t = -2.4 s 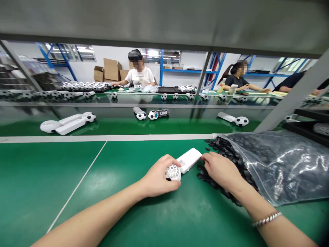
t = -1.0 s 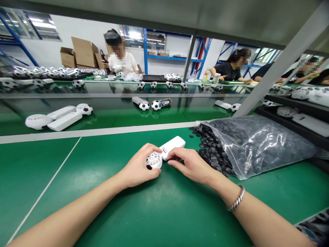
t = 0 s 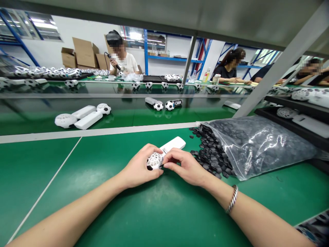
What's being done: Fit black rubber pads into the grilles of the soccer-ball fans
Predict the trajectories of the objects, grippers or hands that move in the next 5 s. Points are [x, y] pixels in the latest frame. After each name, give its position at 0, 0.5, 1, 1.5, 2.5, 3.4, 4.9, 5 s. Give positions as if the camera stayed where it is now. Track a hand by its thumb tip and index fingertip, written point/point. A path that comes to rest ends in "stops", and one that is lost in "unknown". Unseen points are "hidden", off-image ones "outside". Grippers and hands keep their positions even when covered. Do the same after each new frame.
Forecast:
white soccer-ball handheld fan: [165, 152] [165, 151] [166, 152] [161, 151] [172, 105] [238, 108] stops
white soccer-ball handheld fan: [75, 116] [75, 116] [75, 116] [75, 116] [75, 116] [119, 97] [155, 164] [151, 167]
small black rubber pad: [162, 165] [161, 164] [161, 165] [157, 159] hidden hidden hidden hidden
left hand: [160, 170]/[164, 154] [160, 167]/[164, 156] [159, 167]/[164, 157] [159, 163]/[159, 151] [124, 117]/[112, 108] [121, 111]/[114, 105] [168, 176]/[165, 142] [159, 179]/[162, 146]
right hand: [166, 164]/[165, 166] [163, 163]/[163, 164] [161, 164]/[167, 161] [164, 164]/[165, 151] [172, 112]/[174, 116] [181, 161]/[180, 152] [179, 158]/[178, 154] [181, 160]/[178, 156]

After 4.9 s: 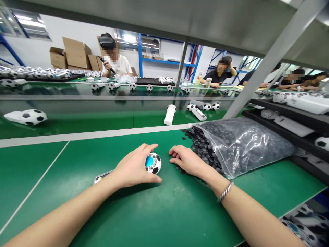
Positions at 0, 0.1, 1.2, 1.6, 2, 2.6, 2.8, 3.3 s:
white soccer-ball handheld fan: [144, 167] [139, 170] [150, 164] [149, 163] [149, 163] [150, 164] [146, 162] [147, 155]
small black rubber pad: hidden hidden [168, 155] [156, 168] [156, 168] [157, 169] [151, 167] [150, 162]
left hand: [159, 179]/[157, 144] [150, 182]/[154, 148] [157, 172]/[158, 147] [160, 173]/[158, 148] [158, 170]/[158, 150] [154, 171]/[157, 151] [142, 164]/[159, 150] [144, 161]/[159, 146]
right hand: [171, 160]/[170, 156] [173, 162]/[171, 158] [171, 156]/[169, 157] [158, 171]/[159, 170] [158, 169]/[159, 154] [164, 156]/[164, 146] [177, 147]/[175, 145] [173, 154]/[174, 154]

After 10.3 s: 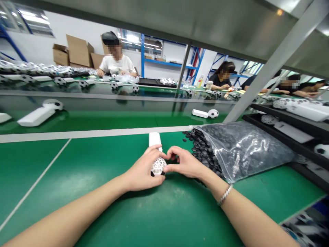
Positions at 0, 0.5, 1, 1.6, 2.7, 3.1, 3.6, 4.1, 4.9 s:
white soccer-ball handheld fan: [157, 155] [157, 155] [159, 154] [163, 156] [164, 155] [164, 155] [165, 155] [165, 154] [183, 139]
small black rubber pad: hidden hidden hidden [172, 159] [163, 167] [163, 167] [163, 167] [162, 167] hidden
left hand: [161, 176]/[169, 161] [168, 182]/[164, 159] [162, 178]/[164, 157] [156, 176]/[165, 158] [164, 173]/[165, 158] [163, 172]/[166, 159] [164, 173]/[164, 160] [161, 170]/[165, 159] [132, 120]/[126, 117]
right hand: [165, 170]/[171, 160] [181, 160]/[183, 160] [185, 152]/[180, 152] [172, 163]/[170, 160] [166, 168]/[164, 169] [164, 169]/[165, 167] [162, 167]/[168, 165] [161, 165]/[167, 163] [179, 142]/[177, 144]

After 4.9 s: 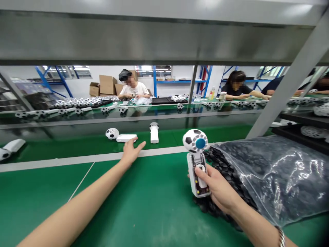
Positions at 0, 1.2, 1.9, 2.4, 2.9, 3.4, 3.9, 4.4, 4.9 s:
white soccer-ball handheld fan: [197, 163] [204, 168] [188, 171] [189, 169] [190, 167] [190, 168] [187, 171] [184, 174] [184, 174]
white soccer-ball handheld fan: [121, 137] [137, 142] [159, 179] [156, 184] [159, 179] stops
left hand: [146, 142]/[140, 139] [143, 142]/[144, 141] [163, 173]/[166, 172] [159, 182]/[163, 178] [162, 195]/[163, 172] [162, 190]/[163, 173] stops
right hand: [194, 167]/[191, 168] [193, 172]/[190, 166] [190, 172]/[186, 169] [191, 176]/[187, 166] [192, 177]/[187, 164] [191, 175]/[186, 165] [189, 180]/[183, 168] [186, 184]/[180, 170] [186, 184]/[180, 170]

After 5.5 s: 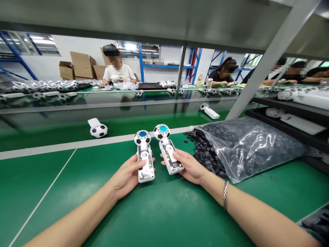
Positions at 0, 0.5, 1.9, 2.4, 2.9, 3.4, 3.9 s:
white soccer-ball handheld fan: [168, 149] [159, 125] [187, 116] stops
white soccer-ball handheld fan: [144, 156] [137, 122] [148, 120] stops
white soccer-ball handheld fan: [98, 128] [98, 128] [144, 157] [150, 160] [152, 161] [155, 155] [155, 155]
left hand: [148, 160]/[150, 152] [140, 122]/[142, 121] [126, 127]/[136, 136] [143, 138]/[151, 143] [145, 142]/[148, 139] [162, 171]/[163, 153] [162, 165]/[162, 154]
right hand: [172, 153]/[166, 150] [160, 126]/[160, 130] [151, 183]/[146, 167] [149, 176]/[152, 168] [150, 181]/[154, 173] [153, 180]/[155, 164] [153, 181]/[154, 165]

